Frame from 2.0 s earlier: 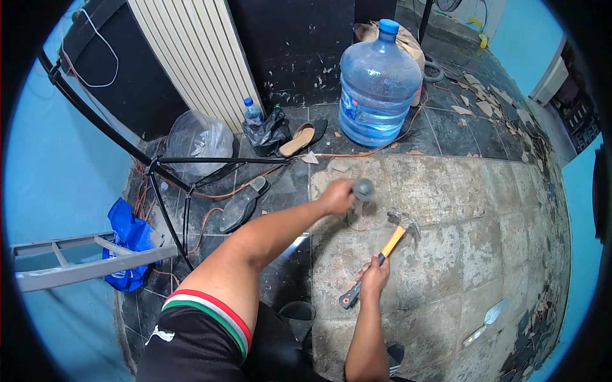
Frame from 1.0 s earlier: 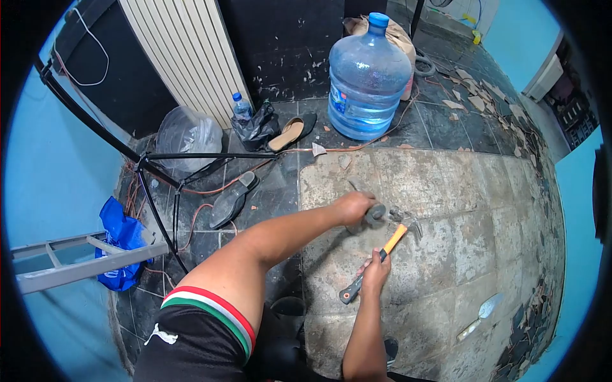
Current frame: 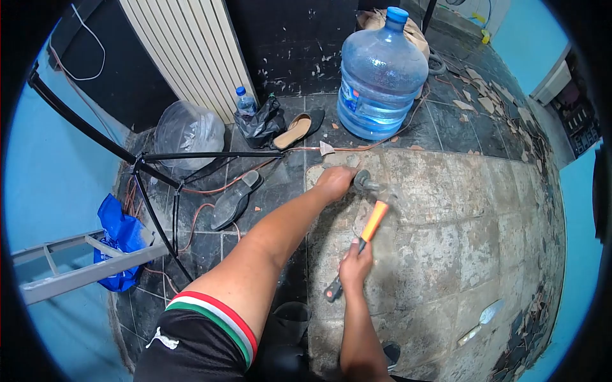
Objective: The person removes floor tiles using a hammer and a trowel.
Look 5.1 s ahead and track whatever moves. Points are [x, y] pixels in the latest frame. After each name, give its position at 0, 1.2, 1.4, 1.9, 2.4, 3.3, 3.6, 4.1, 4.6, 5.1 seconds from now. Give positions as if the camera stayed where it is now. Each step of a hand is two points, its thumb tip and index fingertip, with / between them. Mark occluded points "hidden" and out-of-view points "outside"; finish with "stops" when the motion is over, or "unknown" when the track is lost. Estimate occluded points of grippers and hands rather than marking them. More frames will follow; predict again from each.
claw hammer with orange and black handle: [366, 238] [375, 238] [414, 251] [405, 249] [374, 244] [285, 287] [274, 291] stops
steel chisel with round hand guard: [347, 177] [349, 181] [349, 180] [350, 183] [351, 181] [383, 215] [385, 233] [432, 317] [413, 369] [317, 320]
pointed trowel with white handle: [483, 321] [483, 321] [483, 321] [483, 321] [483, 321] [483, 321] [483, 321] [484, 321] [477, 256] [316, 161]
left hand: [348, 182]/[355, 178] [348, 184]/[359, 178] [348, 184]/[359, 177] [351, 184]/[358, 181] [352, 184]/[359, 179] [391, 223]/[389, 212] [389, 245]/[390, 233] [429, 327]/[444, 313] outside/[432, 368] [366, 345]/[377, 329]
right hand: [361, 238]/[358, 241] [363, 241]/[362, 244] [400, 246]/[396, 243] [392, 244]/[387, 246] [363, 240]/[360, 243] [298, 304]/[299, 300] [415, 279]/[414, 277] [468, 331]/[473, 334] [470, 280]/[475, 278] [321, 176]/[319, 181]

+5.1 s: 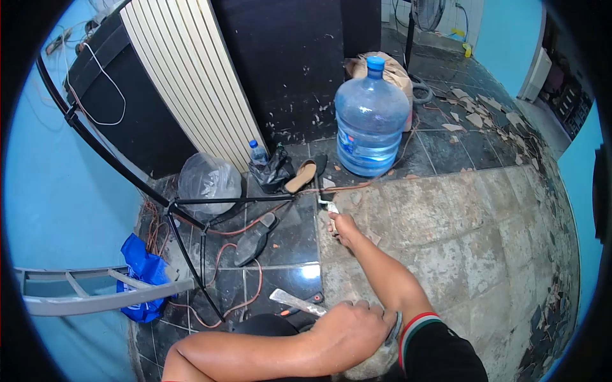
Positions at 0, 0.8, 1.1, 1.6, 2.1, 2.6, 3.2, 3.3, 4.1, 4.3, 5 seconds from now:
steel chisel with round hand guard: [330, 314] [317, 300] [333, 313] [370, 326] [374, 316] [382, 308] [385, 306] [387, 309] [388, 311] [380, 307] [356, 260]
pointed trowel with white handle: [323, 201] [321, 219] [395, 253] [377, 283] [486, 308] [426, 258] [473, 262] [489, 273] [506, 309] [530, 347] [511, 343]
small black tile shard: hidden hidden [425, 248] [472, 272] [501, 295] [528, 318] [528, 318] [528, 318] [528, 318] hidden hidden
left hand: [370, 331]/[378, 318] [355, 318]/[357, 308] [368, 338]/[376, 325] [398, 348]/[405, 335] [388, 336]/[392, 328] [399, 334]/[398, 325] [391, 323]/[389, 318] [390, 327]/[389, 323] [392, 325]/[391, 319] [385, 320]/[380, 311] [367, 271]/[354, 264]
right hand: [329, 212]/[327, 217] [323, 238]/[319, 242] [374, 262]/[375, 265] [387, 297]/[391, 291] [480, 322]/[475, 327] [431, 276]/[429, 277] [472, 281]/[466, 286] [486, 293]/[481, 295] [502, 329]/[498, 332] [522, 355]/[520, 361] [511, 346]/[504, 352]

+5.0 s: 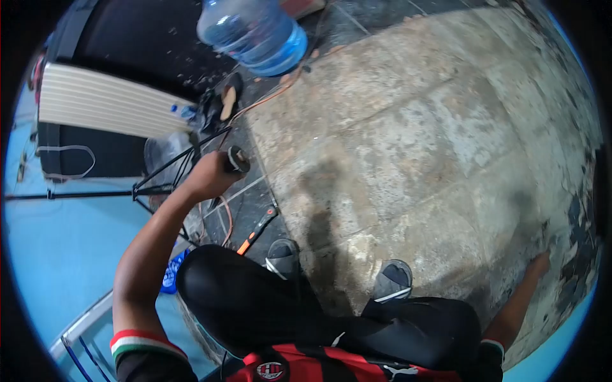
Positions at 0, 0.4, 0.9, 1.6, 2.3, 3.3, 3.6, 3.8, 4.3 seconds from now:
steel chisel with round hand guard: [226, 168] [253, 223] [245, 225] hidden hidden hidden hidden hidden hidden
pointed trowel with white handle: [545, 244] [533, 210] [475, 228] [561, 214] hidden hidden hidden hidden hidden
left hand: [242, 174]/[232, 171] [258, 232]/[252, 225] [254, 229]/[246, 222] unknown
right hand: [547, 248]/[539, 254] [537, 222]/[536, 226] [481, 262]/[479, 265] unknown

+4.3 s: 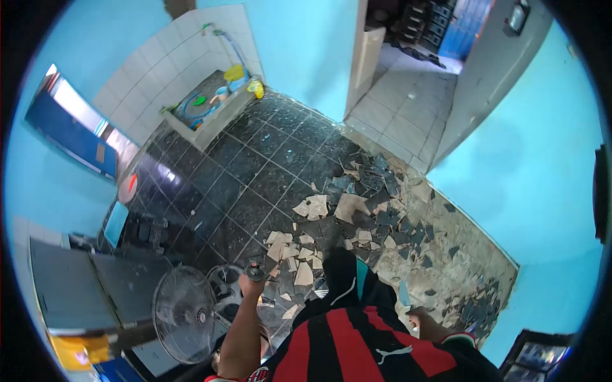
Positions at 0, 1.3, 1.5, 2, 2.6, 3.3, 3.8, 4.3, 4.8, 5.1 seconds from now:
claw hammer with orange and black handle: hidden hidden [221, 113] hidden hidden hidden [349, 123] [352, 127] [347, 125] [347, 124]
steel chisel with round hand guard: [254, 273] [213, 131] [223, 97] [287, 72] [335, 59] [337, 96] [346, 118] stops
pointed trowel with white handle: [405, 301] [347, 176] [336, 195] [327, 173] [345, 121] [338, 137] [338, 158] [349, 164] [354, 160] [368, 172]
long dark tile shard with orange underside: hidden hidden hidden hidden hidden [351, 158] [351, 158] [357, 155] [361, 150] [382, 162]
left hand: [262, 275]/[258, 272] [221, 131]/[218, 130] [230, 100]/[228, 98] [288, 74]/[292, 74] [337, 64]/[337, 62] [338, 103]/[340, 101] [345, 124]/[348, 123] stops
right hand: [403, 315]/[406, 313] [332, 180]/[339, 186] [322, 191]/[321, 199] [306, 171]/[307, 174] [330, 115]/[332, 127] [330, 137]/[330, 144] [333, 162]/[334, 168] [346, 167]/[348, 174] [349, 165]/[349, 171] [362, 175]/[361, 181]

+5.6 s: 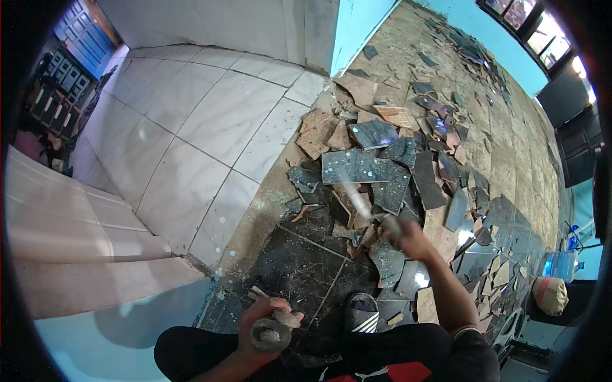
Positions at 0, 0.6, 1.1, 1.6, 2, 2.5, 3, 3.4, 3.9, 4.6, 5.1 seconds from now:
claw hammer with orange and black handle: [284, 318] [296, 321] [298, 317] [292, 317] [289, 320] [278, 317] [258, 301] [276, 297] [296, 289] [332, 200] [287, 102]
steel chisel with round hand guard: [268, 327] [277, 329] [282, 321] [275, 323] [271, 326] [257, 325] [230, 297] [257, 284] [285, 277] [332, 218] [295, 78]
pointed trowel with white handle: [366, 210] [322, 220] [339, 230] [330, 207] [339, 172] [349, 131] [301, 148] [314, 105] [424, 90] [371, 172] [367, 142]
large dark paint-speckled tile piece: [354, 166] [354, 166] [354, 166] [354, 166] [353, 145] [370, 113] [378, 113] stops
tan square tile piece: [318, 133] [318, 133] [318, 133] [318, 133] [323, 108] [329, 91] [322, 88] [329, 86] hidden hidden hidden
left hand: [297, 320]/[289, 311] [305, 325]/[296, 314] [312, 318]/[300, 307] [305, 321]/[295, 308] [303, 321]/[293, 308] [289, 316]/[278, 305] [269, 307]/[261, 285] [285, 298]/[279, 282] [311, 289]/[307, 273] [352, 210]/[343, 201] [307, 87]/[303, 80]
right hand: [390, 233]/[392, 226] [344, 238]/[344, 236] [365, 251]/[367, 236] [351, 222]/[353, 210] [358, 184]/[362, 175] [364, 138]/[371, 131] [317, 161]/[320, 159] [329, 122]/[335, 115] [430, 108]/[435, 105] [392, 204]/[394, 194] [372, 178]/[374, 174]

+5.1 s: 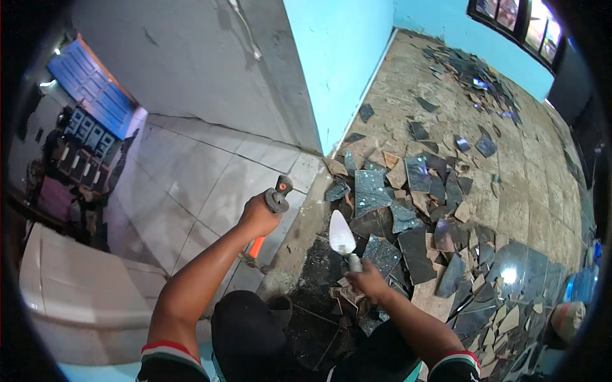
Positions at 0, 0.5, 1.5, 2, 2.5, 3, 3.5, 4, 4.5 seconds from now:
claw hammer with orange and black handle: [264, 230] [264, 204] stops
steel chisel with round hand guard: [268, 208] [271, 198] [272, 188] stops
pointed trowel with white handle: [344, 243] [330, 248] [387, 183] [416, 133] [333, 195] [378, 131] [364, 151] [376, 176] [372, 141]
large dark paint-speckled tile piece: [371, 191] [371, 191] [377, 159] [368, 142] [368, 142] [385, 119] hidden hidden hidden
left hand: [279, 213]/[277, 204] [278, 200]/[279, 194] [284, 200]/[278, 186] stops
right hand: [345, 277]/[353, 269] [311, 267]/[321, 267] [381, 192]/[377, 195] [409, 149]/[414, 154] [331, 210]/[333, 217] [385, 131]/[387, 135] [367, 166]/[370, 171] [391, 187]/[396, 189] [374, 155]/[382, 158]

